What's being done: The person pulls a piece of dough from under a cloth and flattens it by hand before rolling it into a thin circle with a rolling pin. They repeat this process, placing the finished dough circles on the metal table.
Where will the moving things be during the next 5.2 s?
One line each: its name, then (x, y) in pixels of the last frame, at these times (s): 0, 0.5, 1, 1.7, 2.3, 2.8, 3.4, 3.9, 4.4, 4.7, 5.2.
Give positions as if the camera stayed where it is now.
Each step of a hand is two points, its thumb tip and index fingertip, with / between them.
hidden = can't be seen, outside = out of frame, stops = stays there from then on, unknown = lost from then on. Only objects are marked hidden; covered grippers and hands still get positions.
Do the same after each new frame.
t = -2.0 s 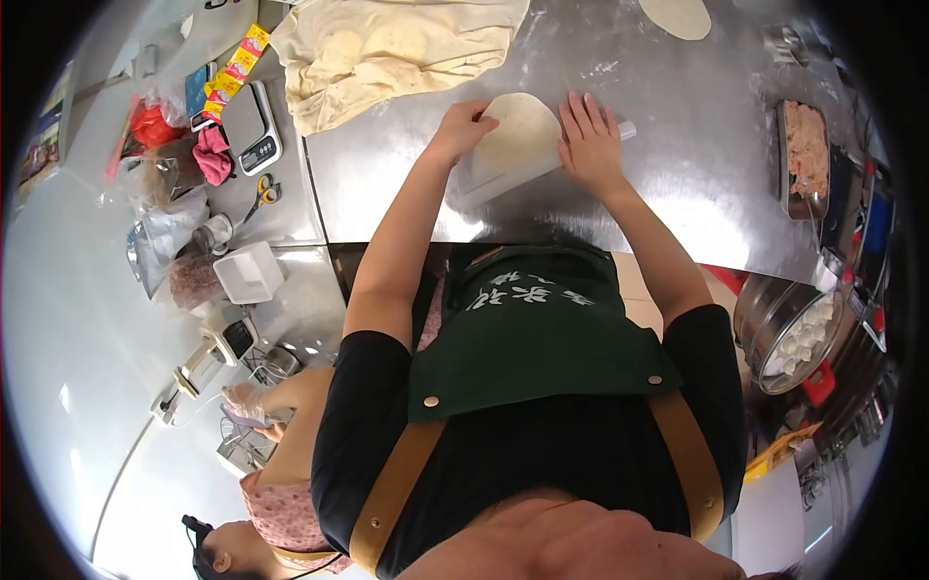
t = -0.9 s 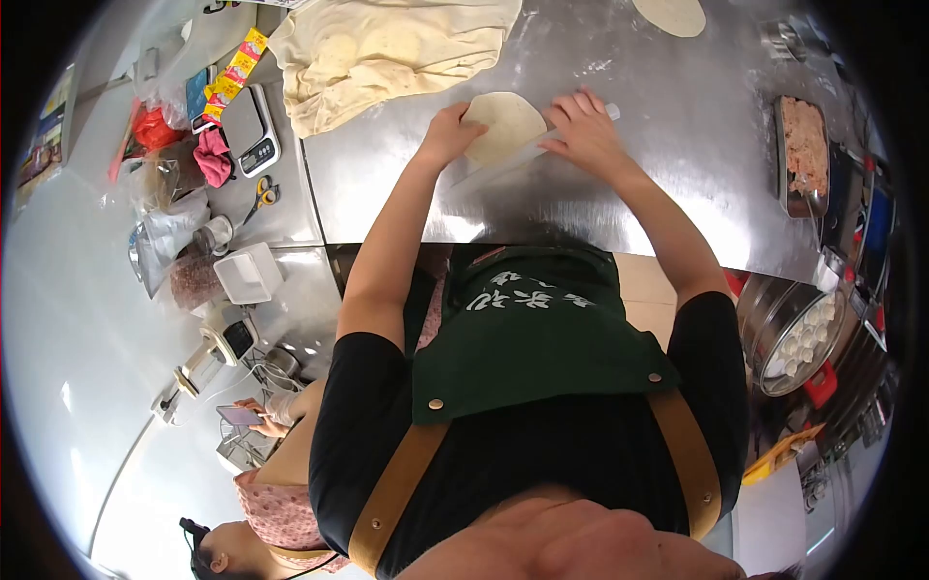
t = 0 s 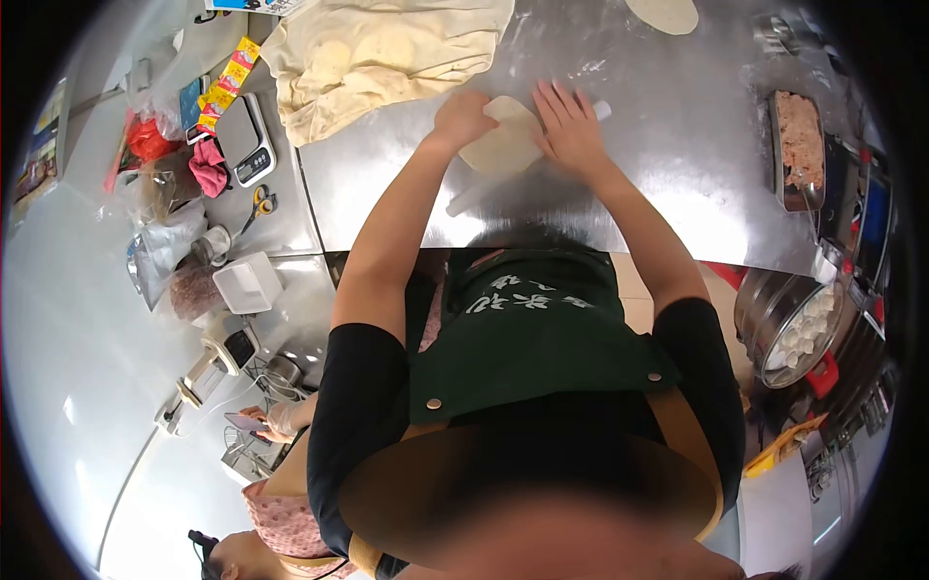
white rolling pin: (528, 161) (553, 172) (537, 168) (561, 194) (540, 163) (542, 170) (621, 228) (610, 202) (581, 154) stops
round dough wrapper: (501, 136) (509, 139) (508, 140) (519, 136) (508, 131) (513, 131) (688, 124) (687, 54) stops
cream cloth: (380, 61) (380, 61) (380, 61) (380, 61) (380, 61) (380, 61) (380, 61) (380, 61) (384, 47) (367, 38) (383, 31)
left hand: (494, 125)/(487, 112) (484, 138)/(482, 127) (485, 127)/(490, 118) (494, 128)/(490, 118) (478, 118)/(484, 109) (492, 125)/(486, 114) (704, 117)/(698, 104) (522, 51)/(513, 42) (319, 127)/(328, 126) (296, 62)/(297, 63) (373, 67)/(368, 65)
right hand: (535, 133)/(538, 91) (584, 170)/(577, 150) (552, 135)/(557, 103) (602, 190)/(599, 172) (551, 134)/(553, 102) (560, 159)/(560, 126) (636, 246)/(648, 231) (628, 228)/(645, 215) (578, 184)/(597, 184) stops

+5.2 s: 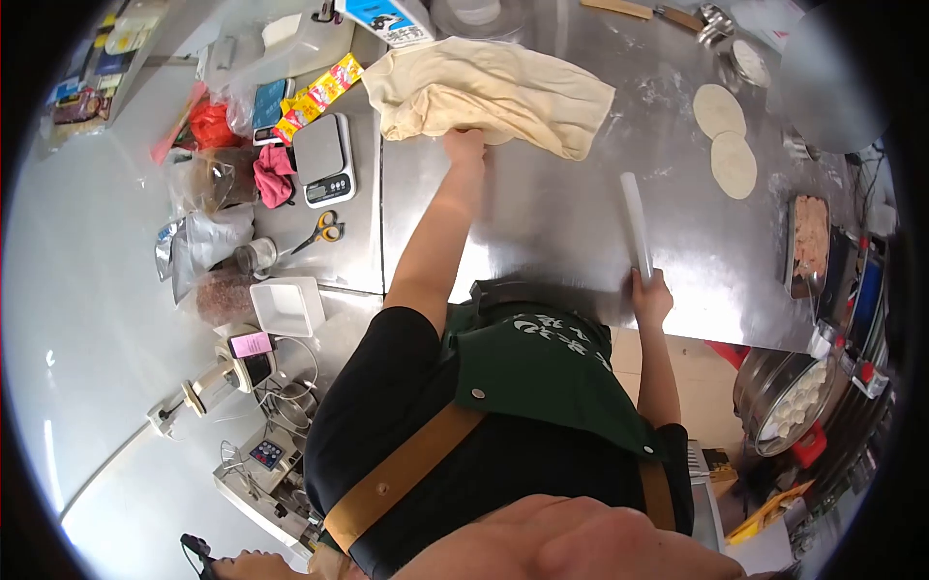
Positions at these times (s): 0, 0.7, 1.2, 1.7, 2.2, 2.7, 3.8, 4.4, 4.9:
white rolling pin: (642, 244) (655, 235) (626, 235) (632, 241) (614, 263) (614, 237) (609, 263) (602, 237) (599, 228)
round dough wrapper: hidden (520, 193) (466, 161) (584, 212) (597, 212) (594, 216) (591, 222) (576, 216) (579, 217)
cream cloth: (491, 96) (507, 108) stops
left hand: (478, 129)/(472, 125) (519, 197)/(512, 193) (455, 166)/(452, 167) (568, 218)/(560, 215) (587, 200)/(580, 190) (580, 211)/(574, 199) (582, 213)/(578, 202) (560, 211)/(558, 203) (574, 204)/(574, 198)
right hand: (635, 270)/(650, 274) (641, 273)/(655, 272) (620, 276)/(634, 269) (637, 285)/(649, 273) (650, 269)/(647, 253) (620, 210)/(633, 190) (621, 270)/(622, 251) (600, 212)/(613, 188) (594, 198)/(610, 169)

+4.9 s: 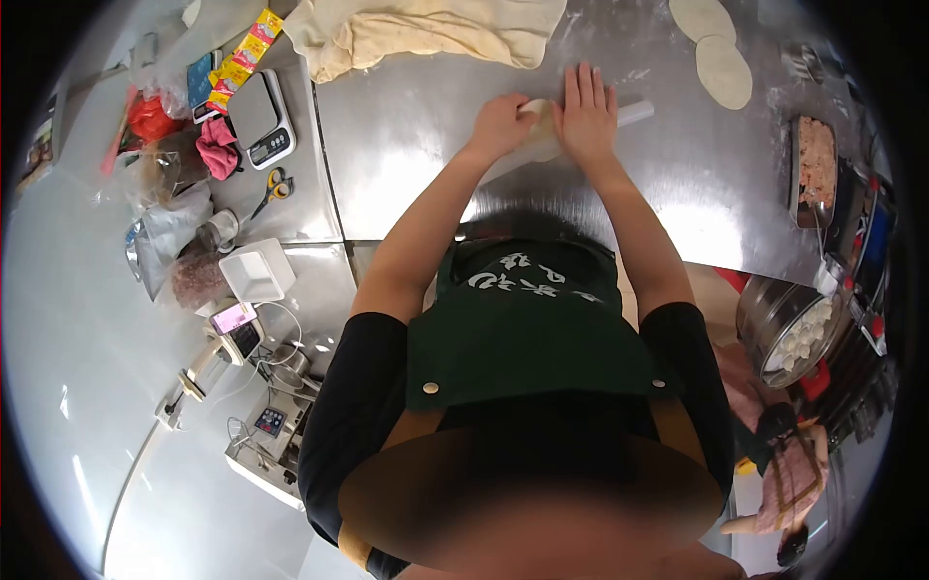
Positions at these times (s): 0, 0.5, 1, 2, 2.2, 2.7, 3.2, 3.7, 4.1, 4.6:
white rolling pin: (566, 141) (576, 178) (571, 152) (574, 178) (566, 148) (562, 138) (568, 160) (568, 139) (565, 144) (561, 146)
left hand: (532, 115)/(532, 109) (523, 128)/(521, 117) (520, 126)/(520, 116) (520, 129)/(517, 119) (516, 126)/(513, 115) (532, 115)/(532, 103) (534, 125)/(537, 115) (510, 125)/(506, 113) (515, 118)/(513, 105) (531, 116)/(526, 104)
right hand: (556, 107)/(572, 73) (601, 185)/(598, 164) (571, 128)/(581, 99) (601, 184)/(596, 163) (579, 153)/(576, 131) (564, 111)/(571, 83) (576, 162)/(579, 130) (580, 148)/(574, 128) (560, 112)/(566, 81) (556, 116)/(564, 81)

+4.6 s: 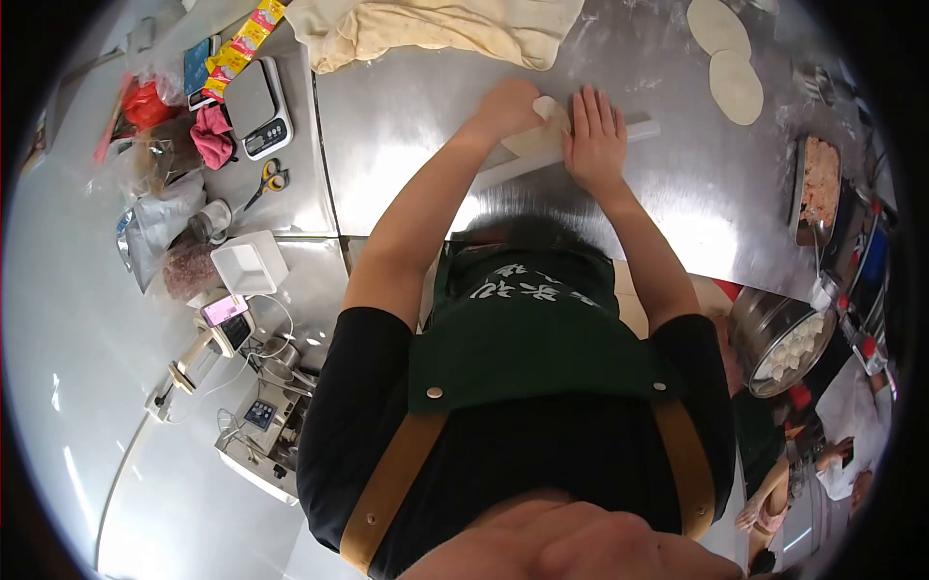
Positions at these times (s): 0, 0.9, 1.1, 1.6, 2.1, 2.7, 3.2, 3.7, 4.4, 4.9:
white rolling pin: (568, 152) (569, 153) (568, 155) (562, 146) (586, 179) (562, 163) (559, 161) (569, 169) (557, 165) (577, 204)
round dough wrapper: (536, 130) (535, 136) (534, 137) (533, 138) (536, 136) (528, 137) (527, 140) (535, 146) (529, 141) (552, 161)
left hand: (538, 119)/(533, 106) (516, 130)/(514, 122) (516, 129)/(517, 121) (533, 122)/(532, 114) (519, 131)/(512, 121) (521, 123)/(520, 113) (537, 135)/(530, 120) (517, 132)/(515, 122) (529, 127)/(531, 114) (545, 153)/(544, 141)
right hand: (565, 121)/(576, 86) (582, 160)/(577, 139) (563, 122)/(568, 93) (556, 98)/(567, 64) (601, 185)/(598, 165) (565, 126)/(568, 96) (557, 135)/(568, 98) (586, 173)/(582, 155) (557, 116)/(569, 79) (596, 206)/(591, 183)

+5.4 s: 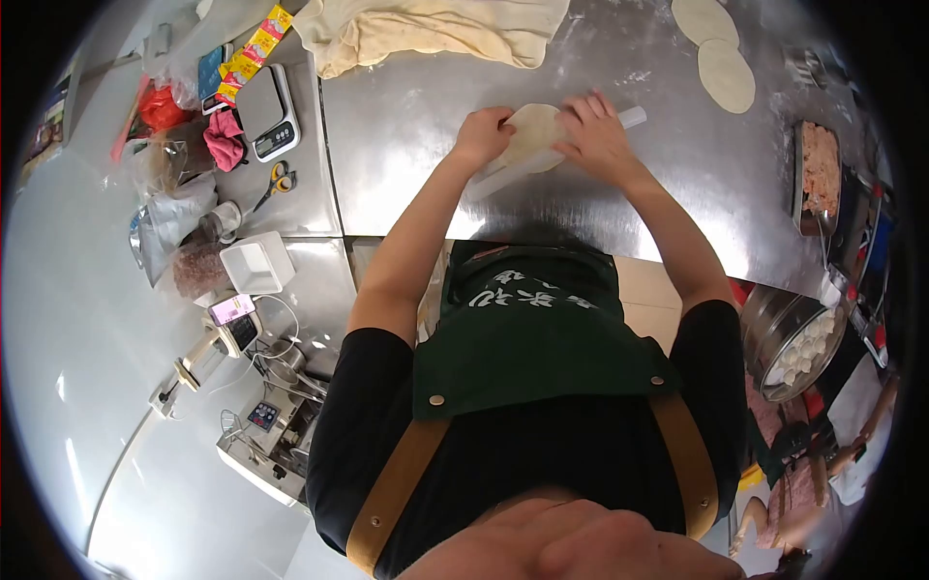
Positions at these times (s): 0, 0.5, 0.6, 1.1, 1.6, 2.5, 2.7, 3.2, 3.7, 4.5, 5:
white rolling pin: (557, 152) (556, 161) (550, 147) (573, 191) (554, 151) (585, 214) (599, 236) (609, 234) (560, 219) (557, 156) (553, 156)
round dough wrapper: (533, 138) (530, 137) (532, 139) (546, 145) (529, 133) (570, 155) (644, 134) (615, 97) (540, 126) stops
left hand: (511, 128)/(513, 122) (520, 120)/(524, 112) (524, 124)/(526, 113) (536, 133)/(529, 123) (505, 127)/(508, 115) (552, 156)/(561, 148) (635, 135)/(637, 117) (604, 98)/(602, 81) (524, 125)/(525, 110) (529, 118)/(527, 109) (538, 117)/(536, 108)
right hand: (561, 138)/(560, 113) (557, 115)/(567, 80) (544, 98)/(556, 62) (599, 193)/(594, 172) (559, 127)/(561, 100) (613, 224)/(614, 206) (623, 251)/(631, 236) (631, 257)/(643, 245) (578, 233)/(586, 221) (577, 150)/(579, 129) (577, 126)/(589, 95)

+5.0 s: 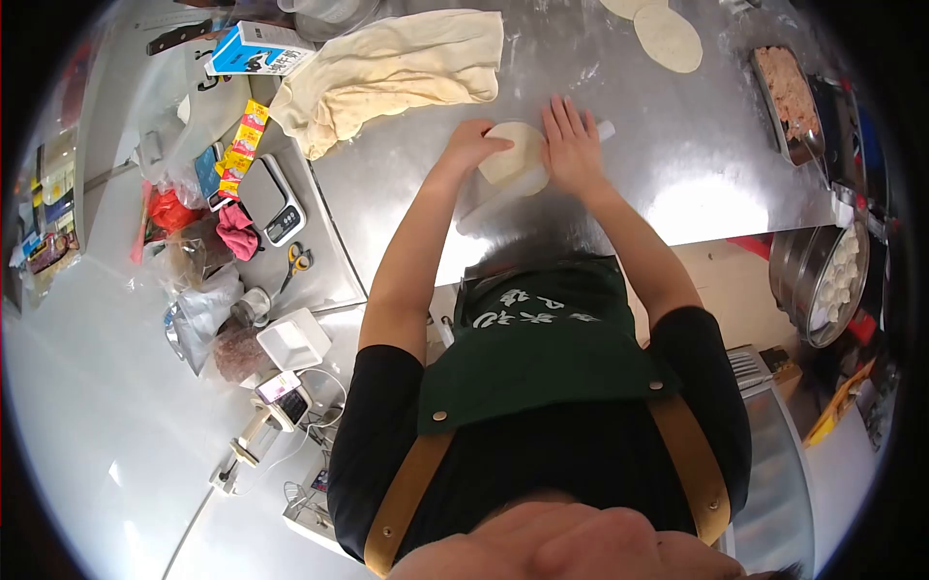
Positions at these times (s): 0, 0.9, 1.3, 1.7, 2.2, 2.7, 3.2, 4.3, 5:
white rolling pin: (534, 177) (552, 179) (540, 168) (539, 170) (561, 204) (525, 176) (526, 183) (531, 180) (551, 208)
left hand: (510, 145)/(507, 137) (497, 158)/(491, 154) (499, 138)/(498, 137) (511, 138)/(508, 128) (516, 156)/(511, 145) (477, 161)/(474, 155) (490, 149)/(485, 141) (492, 166)/(492, 147) (514, 176)/(507, 160)
right hand: (547, 142)/(548, 109) (576, 180)/(568, 162) (544, 135)/(545, 108) (536, 126)/(539, 91) (588, 200)/(582, 176) (528, 153)/(525, 127) (534, 151)/(530, 118) (535, 155)/(537, 129) (575, 204)/(567, 181)

